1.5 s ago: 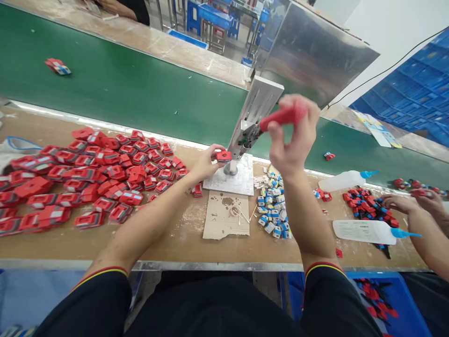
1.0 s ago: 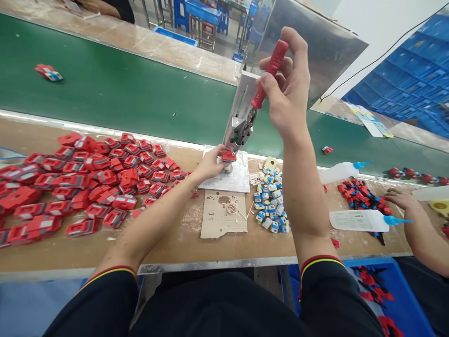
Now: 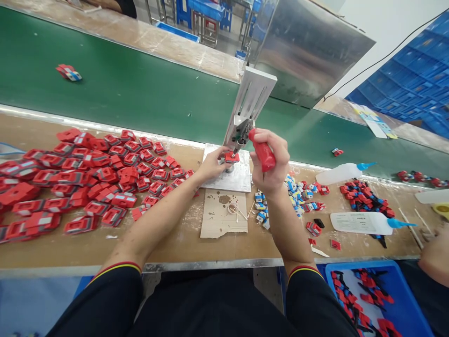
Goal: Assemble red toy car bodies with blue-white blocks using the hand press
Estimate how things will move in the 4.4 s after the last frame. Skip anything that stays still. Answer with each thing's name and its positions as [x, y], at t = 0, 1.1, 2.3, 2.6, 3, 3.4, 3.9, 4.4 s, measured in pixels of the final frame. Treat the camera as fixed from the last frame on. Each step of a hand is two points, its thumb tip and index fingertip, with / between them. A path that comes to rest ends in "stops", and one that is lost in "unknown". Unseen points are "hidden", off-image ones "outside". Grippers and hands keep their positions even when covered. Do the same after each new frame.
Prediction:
red press lever handle: [262, 151] [238, 160] stops
red toy car body: hidden hidden [198, 189] [210, 183] [205, 186] [217, 204] stops
thin wooden glue stick: hidden hidden [236, 213] [236, 209] [240, 207] [231, 196] [224, 198] [230, 198]
left hand: [229, 165]/[232, 152] [228, 166]/[233, 155] [200, 194]/[203, 183] [218, 195]/[213, 175] [214, 196]/[209, 180] [226, 209]/[222, 198] stops
right hand: [252, 156]/[261, 131] [227, 166]/[227, 163] [238, 217]/[233, 212] [233, 208]/[232, 210] [240, 202]/[239, 206] [238, 193]/[242, 196] [230, 197]/[234, 200] [234, 196]/[237, 201]

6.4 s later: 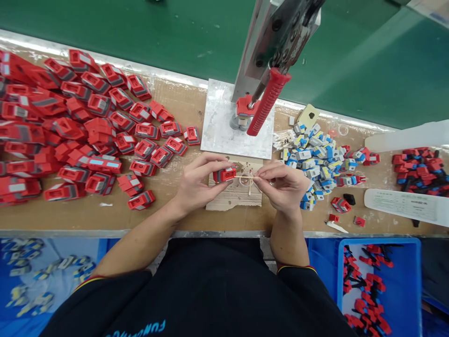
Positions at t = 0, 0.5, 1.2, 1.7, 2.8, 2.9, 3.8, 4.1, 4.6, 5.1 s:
red toy car body: [224, 174] [217, 165] [215, 161] [220, 169] [222, 187] [222, 185] [226, 177] [231, 190] [228, 198] [247, 232]
blue-white block: hidden hidden [305, 152] [288, 172] [237, 186] [238, 187] [236, 192] [235, 208] [231, 215] [247, 257]
thin wooden glue stick: [246, 177] [257, 184] hidden hidden hidden hidden hidden hidden hidden hidden
left hand: [232, 177]/[235, 166] [224, 169]/[223, 158] [222, 167]/[218, 150] [229, 180]/[228, 162] [235, 206]/[243, 170] [234, 207]/[241, 167] [235, 212]/[234, 171] [234, 230]/[241, 179] [234, 236]/[236, 191] [262, 277]/[250, 228]
right hand: [250, 177]/[256, 181] [258, 190]/[257, 183] [294, 152]/[301, 135] [286, 182]/[284, 163] [235, 194]/[226, 184] [232, 197]/[228, 185] [228, 219]/[237, 188] [231, 229]/[235, 171] [226, 238]/[228, 189] [248, 258]/[247, 214]

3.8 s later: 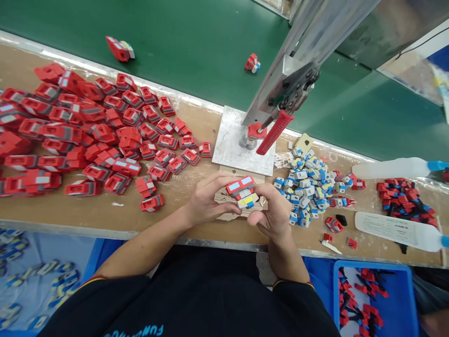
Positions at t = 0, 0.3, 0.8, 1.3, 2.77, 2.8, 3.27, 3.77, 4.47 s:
red press lever handle: [274, 133] [274, 133] [274, 133] [274, 133] [274, 133] [274, 133] [274, 133] [283, 133] [283, 113]
metal hand press stand: [279, 91] [279, 91] [279, 91] [279, 91] [279, 91] [279, 91] [279, 91] [292, 76] [289, 66]
red toy car body: [240, 185] [245, 196] [241, 203] [260, 230] hidden hidden [181, 186] stops
blue-white block: [247, 199] [247, 212] [243, 218] [258, 250] [186, 191] [187, 192] hidden hidden hidden
left hand: [244, 217]/[245, 182] [244, 232]/[254, 188] [244, 236]/[249, 198] [270, 271]/[265, 224] [182, 195]/[192, 182] [183, 195]/[193, 181] [222, 188]/[221, 191] [218, 190]/[224, 189] [219, 179]/[223, 179]
right hand: [240, 221]/[247, 196] [241, 231]/[250, 181] [236, 239]/[243, 195] [257, 257]/[259, 215] [284, 192]/[287, 183] [284, 189]/[287, 179] [281, 95]/[296, 63] outside outside

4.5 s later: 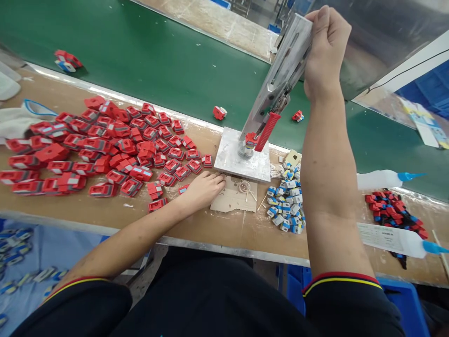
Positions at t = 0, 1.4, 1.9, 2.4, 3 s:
red press lever handle: [267, 132] [259, 145] [254, 143] [252, 147] [260, 147]
metal hand press stand: [269, 101] [268, 107] [266, 106] [263, 109] [272, 109]
left hand: [218, 187]/[222, 187] [210, 192]/[216, 197] [216, 190]/[217, 193] [218, 189]/[224, 182] [203, 166]/[208, 157]
right hand: outside/[300, 30] [310, 25]/[297, 42] [321, 22]/[286, 38] [314, 21]/[289, 34] [275, 188]/[272, 189]

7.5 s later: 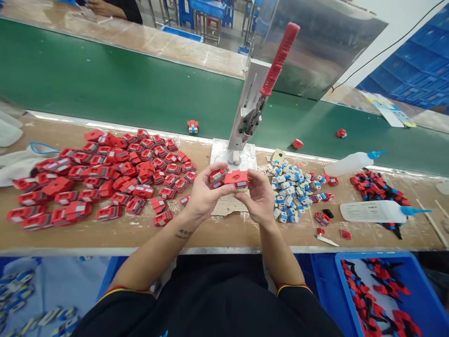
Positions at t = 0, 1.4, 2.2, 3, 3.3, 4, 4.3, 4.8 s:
red toy car with blue-white block attached: [237, 179] [334, 139] [268, 140] stops
red toy car body: [185, 199] [185, 199] [185, 199] [185, 199] [185, 199] [219, 181] [236, 176] [221, 155]
blue-white block: [192, 206] [192, 206] [192, 206] [192, 206] [192, 206] [224, 193] [239, 191] hidden
red toy car body: [217, 177] [206, 179] [202, 183] [175, 172] [172, 191] [187, 201] hidden hidden
left hand: [237, 187]/[226, 166] [204, 171]/[203, 166] [208, 188]/[202, 178] [187, 180]/[171, 166] [183, 194]/[167, 185] [190, 205]/[191, 197] [219, 201]/[217, 176] [227, 163]/[223, 149]
right hand: [234, 194]/[245, 170] [310, 142]/[308, 146] [282, 142]/[285, 132] [249, 191]/[246, 185] [246, 191]/[242, 186] [224, 198]/[227, 168] [239, 196]/[244, 169] [248, 155]/[259, 132]

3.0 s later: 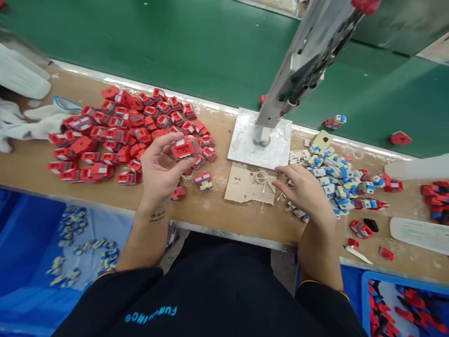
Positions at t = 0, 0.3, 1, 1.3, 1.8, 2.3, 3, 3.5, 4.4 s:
red press lever handle: [365, 5] [365, 5] [365, 5] [365, 5] [365, 5] outside [307, 133] [303, 134] [283, 126]
red toy car body: [202, 178] [202, 178] [241, 169] [265, 167] [246, 132] [272, 123] [270, 126] stops
blue-white block: [206, 185] [206, 185] [243, 182] [262, 184] hidden hidden hidden hidden hidden
red toy car body: [186, 148] [183, 170] [201, 180] hidden hidden hidden hidden hidden hidden
left hand: [200, 160]/[183, 139] [195, 174]/[178, 160] [203, 185]/[205, 177] [236, 192]/[238, 161] [252, 143]/[250, 124] [268, 133]/[272, 118] [269, 135]/[270, 121] [269, 138]/[270, 122] [255, 139]/[259, 111]
right hand: [273, 181]/[271, 173] [270, 182]/[265, 175] [242, 189]/[252, 152] [263, 192]/[276, 157] [287, 138]/[324, 99] outside [282, 128]/[285, 121] [281, 137]/[289, 119] [286, 147]/[285, 134]

